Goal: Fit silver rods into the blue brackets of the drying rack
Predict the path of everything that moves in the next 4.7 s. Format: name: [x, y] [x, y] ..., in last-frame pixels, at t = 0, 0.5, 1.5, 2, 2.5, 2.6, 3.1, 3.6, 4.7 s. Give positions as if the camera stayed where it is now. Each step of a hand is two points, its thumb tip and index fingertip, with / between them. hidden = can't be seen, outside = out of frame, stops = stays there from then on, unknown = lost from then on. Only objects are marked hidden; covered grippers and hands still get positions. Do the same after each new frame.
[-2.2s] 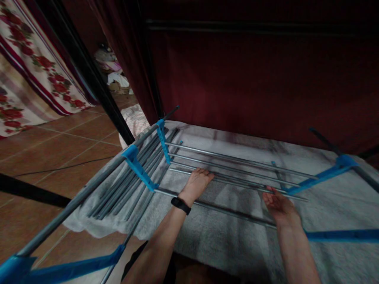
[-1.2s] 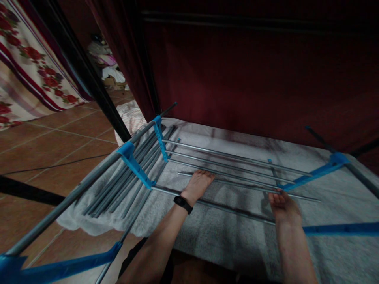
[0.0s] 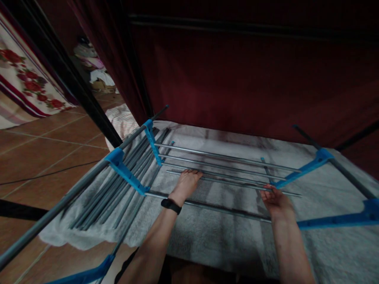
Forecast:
silver metal rod: [231, 183] [208, 177] [207, 174] [216, 172] [214, 170] [212, 169] [202, 164] [171, 146] [178, 131]
left hand: [196, 179]/[202, 178] [205, 180]/[208, 177] [194, 172]/[198, 171] [176, 162]/[178, 153] [170, 151]/[160, 141] [168, 150]/[152, 140] [173, 146]/[164, 139] [184, 149]/[177, 140] [196, 155]/[193, 147]
right hand: [270, 190]/[272, 187] [254, 183]/[256, 181] [275, 189]/[280, 189] unknown

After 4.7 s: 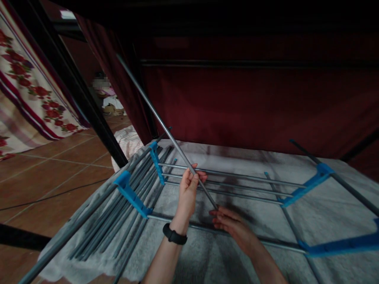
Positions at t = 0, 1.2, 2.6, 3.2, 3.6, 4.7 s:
silver metal rod: [181, 151] [251, 155] [224, 197] [230, 198] [242, 201] [221, 200]
left hand: [198, 174]/[196, 165] [220, 205]/[216, 207] [203, 200]/[204, 197] [198, 199]/[200, 199] [189, 198]/[192, 197] [195, 199]/[199, 198]
right hand: [220, 216]/[217, 208] [250, 202]/[240, 192] [275, 195]/[272, 196] [283, 203]/[282, 203] [294, 210]/[293, 207] [270, 204]/[270, 202]

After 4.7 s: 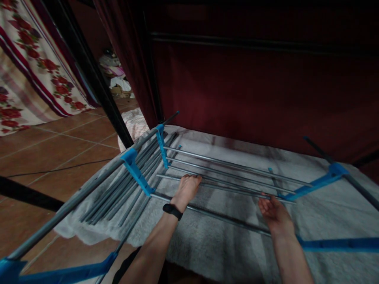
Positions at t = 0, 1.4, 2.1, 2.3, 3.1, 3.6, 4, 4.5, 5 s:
silver metal rod: [221, 189] [205, 187] [194, 187] [195, 189] [229, 183] [229, 181] [223, 180] [213, 173] [204, 168]
left hand: [197, 185]/[200, 184] [212, 192]/[210, 190] [217, 196]/[218, 193] [219, 197]/[220, 193] [192, 171]/[199, 166] [175, 159]/[171, 150] [175, 155]/[173, 149] [190, 157]/[187, 152] [181, 152]/[176, 144]
right hand: [270, 198]/[270, 196] [273, 201]/[277, 199] [260, 196]/[262, 196] [250, 195]/[251, 195] unknown

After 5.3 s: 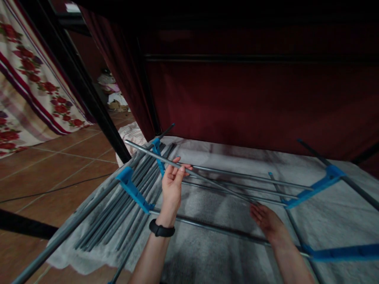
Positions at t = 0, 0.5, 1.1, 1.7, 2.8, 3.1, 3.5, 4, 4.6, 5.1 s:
silver metal rod: [194, 174] [174, 163] [183, 114] [261, 155] [220, 194] [222, 195] [223, 194] [228, 195] [238, 199] [241, 199]
left hand: [184, 167]/[180, 159] [193, 171]/[187, 160] [201, 175]/[199, 164] [209, 187]/[210, 184] [204, 196]/[203, 195] [204, 196]/[203, 195] [206, 195]/[205, 194] [201, 196]/[203, 193] [191, 195]/[193, 191] unknown
right hand: [259, 207]/[260, 206] [238, 207]/[239, 204] [230, 208]/[229, 204] [251, 199]/[248, 195] [284, 195]/[280, 194] [285, 196]/[281, 196] [275, 198]/[278, 198] [280, 199]/[282, 200] [289, 206]/[290, 205] [292, 208]/[292, 206]

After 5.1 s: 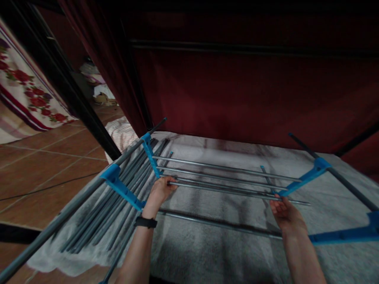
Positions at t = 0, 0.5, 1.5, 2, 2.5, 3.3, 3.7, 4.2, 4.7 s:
silver metal rod: [234, 192] [233, 191] [231, 190] [227, 189] [225, 187] [208, 181] [205, 179] [201, 176] [184, 167]
right hand: [281, 199]/[281, 197] [281, 199]/[282, 198] [277, 199]/[278, 196] [273, 200]/[274, 197] [273, 202]/[273, 198] [262, 204]/[263, 200] [266, 207]/[269, 202] [263, 204]/[265, 201] [244, 200]/[243, 198]

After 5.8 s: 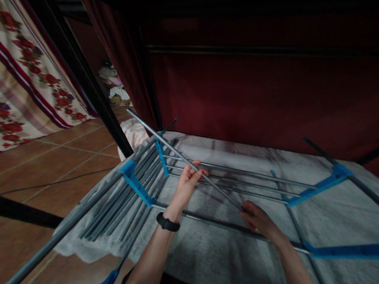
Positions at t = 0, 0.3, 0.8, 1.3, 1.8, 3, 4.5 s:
silver metal rod: [192, 166] [193, 165] [193, 155] [199, 138] [221, 107] [251, 196] [238, 233]
left hand: [203, 171]/[200, 162] [207, 173]/[203, 165] [218, 182]/[216, 174] [225, 188]/[224, 180] [221, 186]/[221, 174] [205, 247]/[201, 243] [172, 241]/[174, 235]
right hand: [241, 213]/[244, 213] [238, 213]/[241, 213] [231, 212]/[232, 212] [226, 211]/[224, 208] [231, 212]/[226, 209] [266, 235]/[259, 229] [301, 234]/[293, 236]

